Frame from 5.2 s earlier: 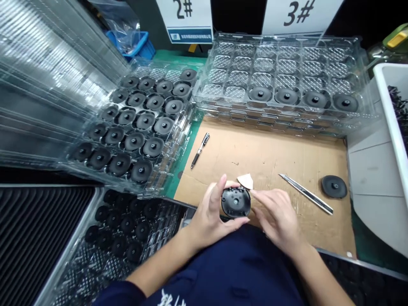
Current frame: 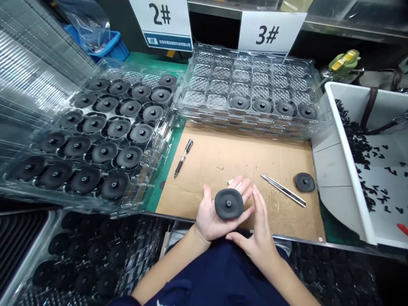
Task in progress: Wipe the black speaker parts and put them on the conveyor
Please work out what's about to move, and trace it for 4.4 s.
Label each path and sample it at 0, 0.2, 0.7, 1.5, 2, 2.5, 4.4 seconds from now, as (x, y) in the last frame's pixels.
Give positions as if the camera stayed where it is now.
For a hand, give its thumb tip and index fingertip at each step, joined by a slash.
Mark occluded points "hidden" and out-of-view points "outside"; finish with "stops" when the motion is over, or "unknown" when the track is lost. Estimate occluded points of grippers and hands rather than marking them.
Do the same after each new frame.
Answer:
black speaker part: (229, 204) (230, 205) (226, 199) (231, 202) (213, 200) (219, 195) (254, 208)
white wedge sponge: (231, 182) (231, 182) (231, 182) (231, 182) (231, 182) (231, 185) (263, 238)
left hand: (206, 183)/(240, 177) (206, 184)/(239, 177) (203, 184)/(233, 175) (221, 197)/(235, 183) (201, 200)/(214, 187) (217, 202)/(215, 182) (269, 237)/(250, 182)
right hand: (229, 231)/(256, 193) (229, 229)/(254, 192) (223, 221)/(243, 186) (229, 222)/(233, 189) (237, 190)/(235, 175) (236, 192)/(228, 182) (275, 242)/(262, 244)

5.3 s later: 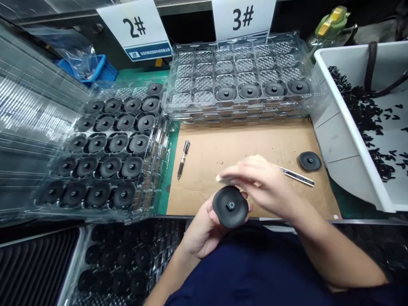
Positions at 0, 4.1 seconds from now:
black speaker part: (230, 206) (221, 186)
white wedge sponge: (224, 178) (210, 195)
left hand: (225, 211)/(232, 184) (225, 190)/(223, 173)
right hand: (235, 186)/(222, 184) (228, 208)/(212, 197)

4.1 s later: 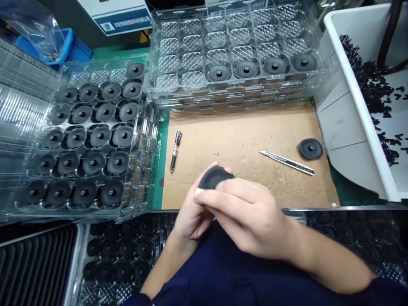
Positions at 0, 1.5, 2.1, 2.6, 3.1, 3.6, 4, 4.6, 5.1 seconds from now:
black speaker part: (215, 180) (219, 192) (215, 183) (217, 181) (221, 183) (211, 191) (211, 196) (215, 186) (229, 192)
white wedge sponge: (200, 193) (203, 180) (250, 177) (242, 176) (253, 174) (204, 202) (240, 174) (232, 169) (232, 169)
left hand: (218, 186)/(217, 166) (208, 192)/(218, 171) (195, 186)/(211, 162) (213, 193)/(207, 163) (222, 197)/(216, 168) (215, 202)/(214, 169) (188, 202)/(213, 176) (194, 193)/(214, 172) (236, 209)/(205, 168)
right hand: (222, 207)/(202, 196) (222, 181)/(207, 180) (252, 174)/(246, 170) (246, 185)/(237, 177) (253, 182)/(245, 168) (221, 210)/(204, 204) (241, 173)/(235, 165) (272, 158)/(272, 152) (268, 172)/(260, 170)

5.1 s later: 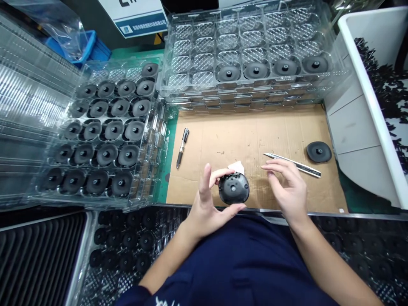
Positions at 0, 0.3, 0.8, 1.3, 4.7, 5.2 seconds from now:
black speaker part: (233, 189) (235, 194) (234, 212) (237, 216) (128, 70) (128, 70)
left hand: (239, 207)/(211, 163) (244, 213)/(211, 158) (249, 232)/(226, 166) (245, 223)/(240, 209) (221, 196)/(217, 161) (224, 201)/(219, 162)
right hand: (272, 173)/(264, 170) (252, 198)/(249, 182) (252, 222)/(256, 212) (254, 199)/(254, 195) unknown

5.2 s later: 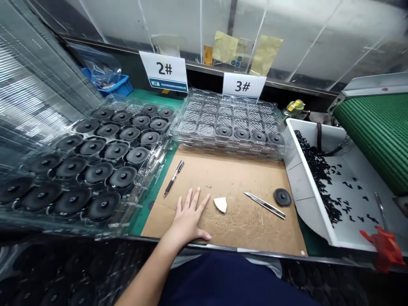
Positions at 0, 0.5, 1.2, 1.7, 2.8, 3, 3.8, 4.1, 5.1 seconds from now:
black speaker part: hidden hidden (220, 211) (210, 206) (201, 193) (200, 194) (198, 196) (201, 194) (201, 216)
white wedge sponge: (221, 204) (221, 204) (221, 204) hidden (210, 199) (204, 207) (201, 195) (209, 185) (202, 225)
left hand: (206, 239)/(207, 197) (210, 239)/(208, 198) (208, 217)/(211, 200) (207, 210)/(207, 194) (199, 197)/(196, 188) (198, 196)/(195, 188) (198, 196)/(195, 188) (198, 197)/(196, 187) (207, 218)/(202, 198)

